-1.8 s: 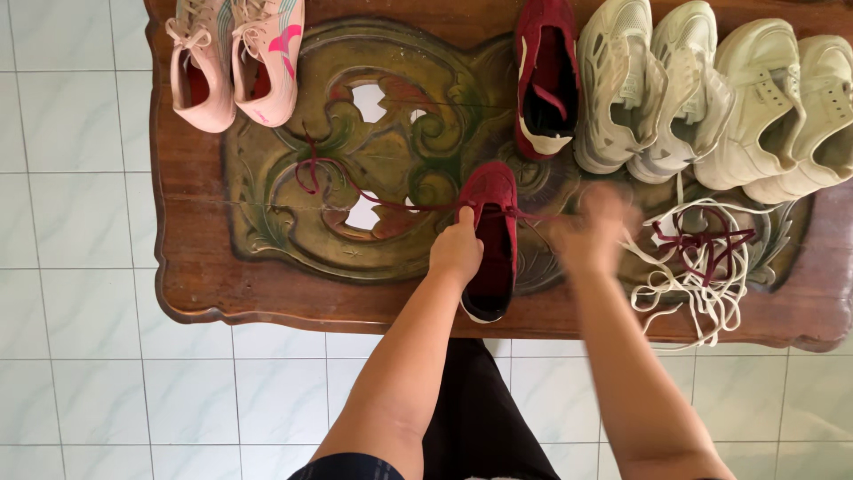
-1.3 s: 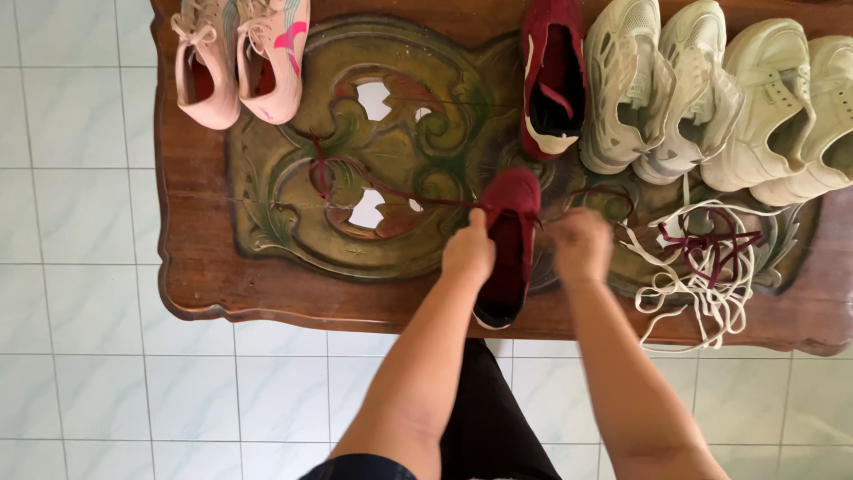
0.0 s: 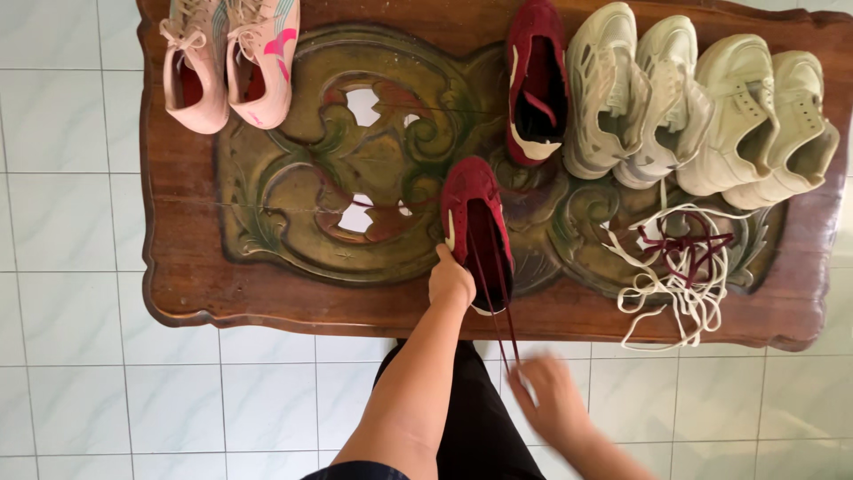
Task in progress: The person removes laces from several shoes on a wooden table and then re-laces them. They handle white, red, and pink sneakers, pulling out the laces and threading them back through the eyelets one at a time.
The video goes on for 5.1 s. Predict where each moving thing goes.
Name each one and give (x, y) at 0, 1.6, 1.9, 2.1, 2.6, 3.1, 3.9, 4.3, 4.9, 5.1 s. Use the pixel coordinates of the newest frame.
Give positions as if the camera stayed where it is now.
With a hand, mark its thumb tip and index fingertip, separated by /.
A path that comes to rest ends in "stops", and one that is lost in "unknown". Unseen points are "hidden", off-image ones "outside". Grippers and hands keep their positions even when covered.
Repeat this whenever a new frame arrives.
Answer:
red sneaker with cream heel: (477, 233) (471, 218) (456, 152) (454, 95) (490, 84) stops
maroon shoelace: (496, 300) hidden (727, 245) stops
pink sneaker: (261, 57) (261, 57) (261, 57) (261, 57) (261, 57) (312, 50) (478, 237) stops
pale pink shoelace: (248, 23) (248, 23) (248, 23) (248, 23) (248, 23) (302, 23) (477, 233) (495, 237) (486, 230) (487, 239)
left hand: (460, 271)/(444, 250) (461, 270)/(455, 258) (443, 204)/(436, 200) (437, 151)/(428, 143) (334, 107)/(293, 66) (320, 133)/(322, 138) (486, 315)/(473, 296) (470, 272)/(463, 234) (494, 256)/(482, 258) (469, 244)/(456, 239)

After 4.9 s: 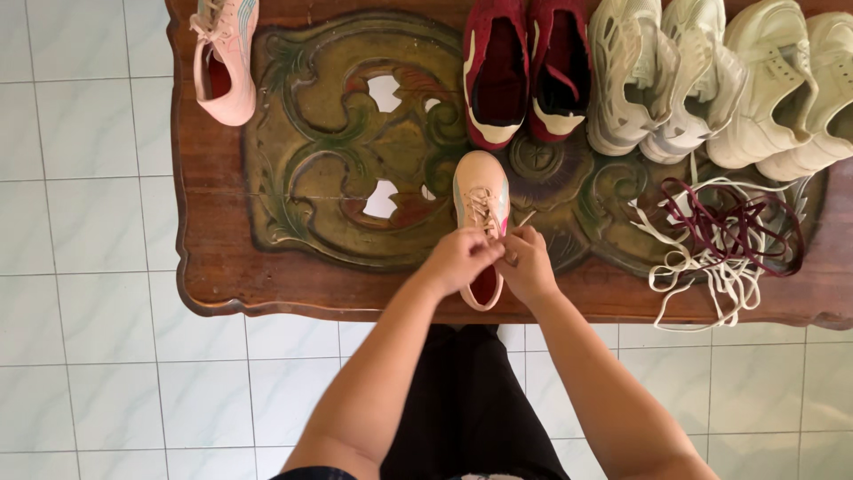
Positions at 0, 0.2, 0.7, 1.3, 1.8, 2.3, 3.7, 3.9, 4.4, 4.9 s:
pale pink shoelace: (485, 220) (486, 229) (477, 222) (476, 219) (483, 224) (489, 224) (503, 215) (495, 220) (480, 215) (478, 218)
left hand: (497, 249)/(484, 251) (470, 237)/(458, 232) (392, 236)/(372, 241) (466, 258)/(472, 238) (465, 259)/(450, 247) (470, 266)/(457, 249) (490, 257)/(488, 252) (469, 240)/(467, 242) (427, 213)/(423, 213) (427, 223)/(413, 244)
right hand: (498, 260)/(500, 242) (540, 229)/(539, 224) (597, 229)/(613, 214) (481, 263)/(485, 245) (525, 228)/(519, 231) (554, 215)/(563, 208) (503, 273)/(528, 252) (489, 270)/(506, 263) (490, 261)/(499, 263) (483, 258)/(496, 265)

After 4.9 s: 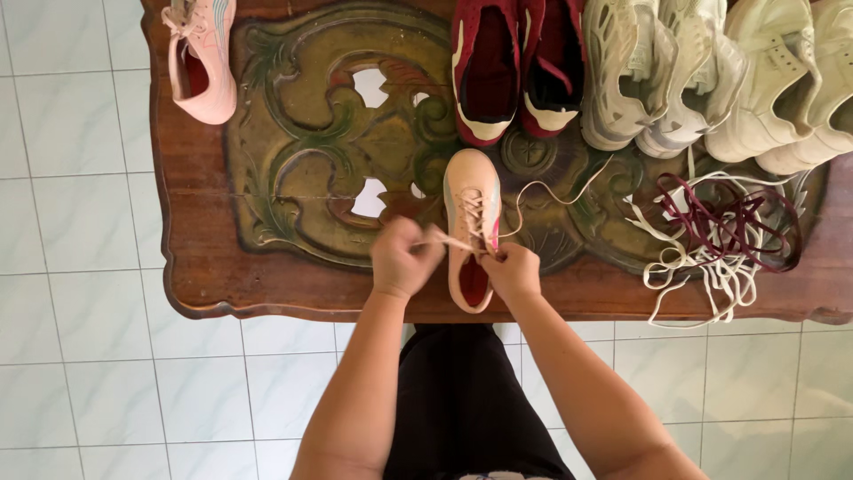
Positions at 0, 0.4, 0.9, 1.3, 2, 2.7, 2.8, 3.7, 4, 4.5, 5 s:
pale pink shoelace: (473, 217) (471, 215) (471, 207) (468, 214) (434, 225) (445, 223) (457, 218) (450, 223) (468, 219) stops
left hand: (422, 218)/(407, 240) (370, 225)/(375, 237) (472, 249)/(476, 225) (438, 208)/(442, 214) (334, 222)/(338, 220) (474, 252)/(459, 238) (468, 249)/(455, 245) stops
right hand: (482, 253)/(495, 260) (486, 251)/(488, 259) (478, 244)/(495, 230) (485, 246)/(497, 242) (483, 242)/(491, 246) (478, 237)/(475, 228) (488, 222)/(489, 216) (479, 235)/(473, 230) (580, 206)/(588, 201) (507, 219)/(500, 212) (526, 218)/(527, 199)

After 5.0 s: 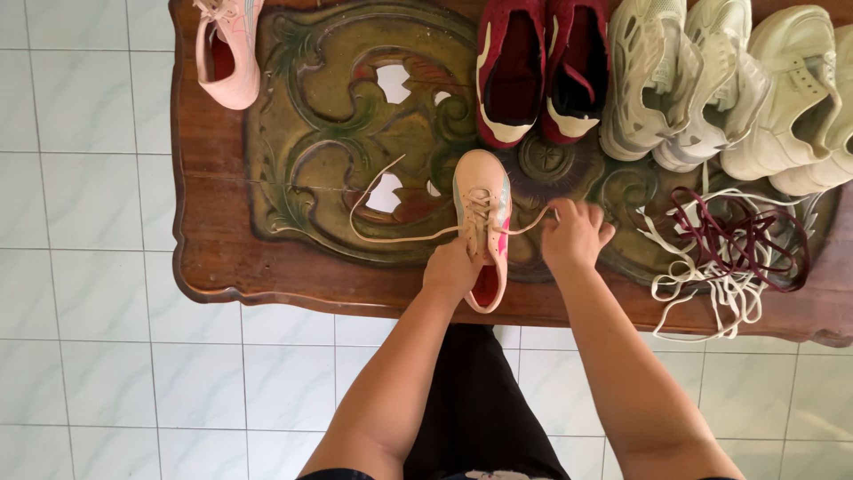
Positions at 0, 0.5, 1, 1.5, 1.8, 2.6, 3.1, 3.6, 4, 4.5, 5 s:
pink sneaker: (482, 231) (481, 232) (481, 235) (486, 233) (487, 236) (500, 228) (495, 237) (490, 238) (483, 236) (479, 236) (477, 242)
pale pink shoelace: (480, 223) (480, 212) (478, 218) (478, 220) (449, 227) (452, 225) (470, 228) (489, 226) (493, 224) (481, 210) (470, 213)
left hand: (481, 257)/(468, 251) (477, 240)/(477, 219) (455, 220)/(445, 206) (434, 205)/(424, 203) (385, 213)/(376, 210) (487, 253)/(478, 235) (484, 261)/(473, 254) (473, 260)/(465, 256) (477, 260)/(465, 259) (477, 223)/(481, 213) (449, 210)/(445, 198)
right hand: (538, 226)/(541, 207) (490, 249)/(508, 231) (501, 246)/(509, 244) (512, 246)/(523, 246) (512, 246)/(523, 247) (511, 229)/(515, 223) (552, 213)/(557, 202) (620, 198)/(627, 191) (667, 222)/(662, 215) (488, 250)/(506, 237) (497, 238)/(501, 243)

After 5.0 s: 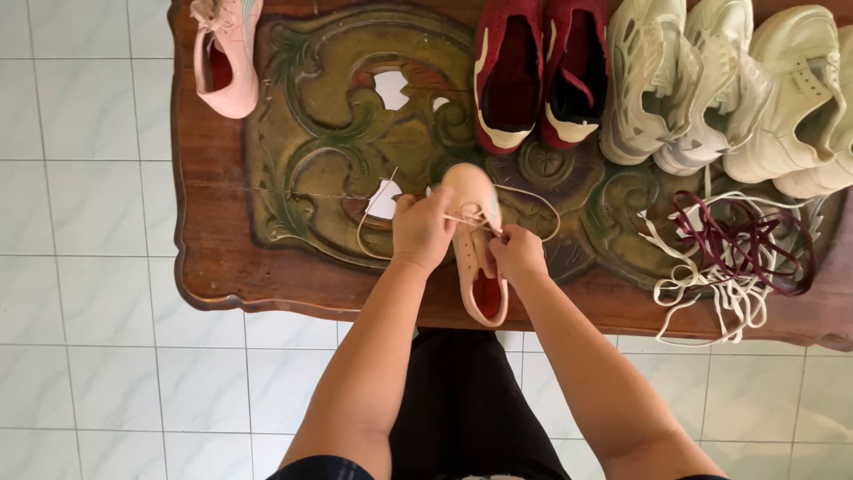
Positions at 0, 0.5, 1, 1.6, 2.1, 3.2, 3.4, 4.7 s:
pink sneaker: (477, 244) (478, 241) (492, 236) (488, 237) (489, 239) (493, 241) (496, 244) (488, 243)
pale pink shoelace: (469, 216) (410, 220) (411, 237) (403, 241) (417, 236) (454, 213) (474, 216) (433, 204)
left hand: (448, 213)/(444, 201) (262, 199)/(277, 198) (395, 235)/(364, 232) (484, 250)/(469, 242) (482, 252)/(473, 246) (484, 252)/(475, 248) (490, 248)/(476, 236) (398, 174)/(391, 173)
right hand: (497, 241)/(502, 245) (504, 239)/(510, 246) (497, 243)/(508, 235) (490, 229)/(485, 216) (505, 226)/(505, 213) (532, 220)/(533, 221) (569, 231)/(584, 225) (504, 227)/(510, 236)

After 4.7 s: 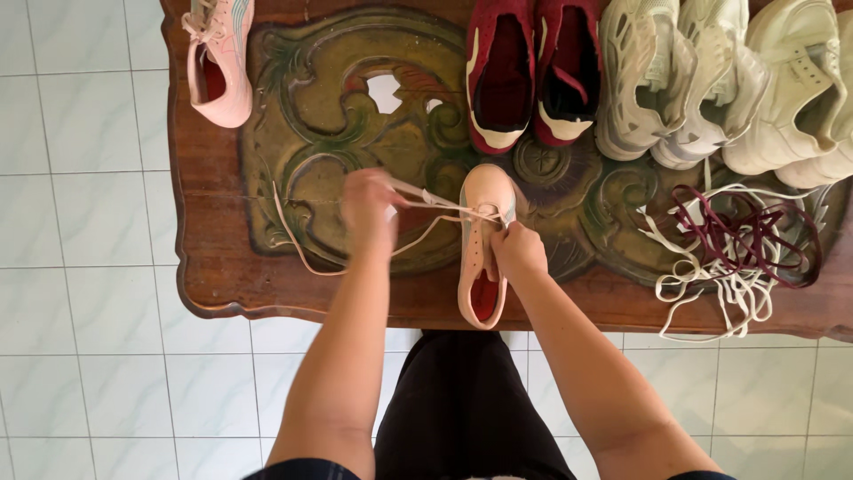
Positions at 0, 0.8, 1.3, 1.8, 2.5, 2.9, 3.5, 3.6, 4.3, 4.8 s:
pale pink shoelace: (426, 208) (364, 236) (388, 231) (392, 229) (421, 220) (422, 213) (445, 206) (447, 206) (482, 209) (480, 251)
left hand: (392, 179)/(384, 179) (436, 241)/(406, 222) (482, 238)/(466, 230) (479, 238)/(469, 236) (479, 241)/(469, 237) (478, 242)/(474, 233) (476, 243)/(469, 233) (475, 243)/(468, 229) (476, 232)/(474, 216) (493, 390)/(493, 383)
right hand: (501, 229)/(508, 238) (488, 235)/(499, 233) (490, 223)/(491, 217) (490, 223)/(484, 208) (537, 206)/(538, 200) (498, 229)/(493, 217) (508, 224)/(506, 202) (487, 224)/(483, 213) (485, 226)/(500, 232) (488, 235)/(497, 235)

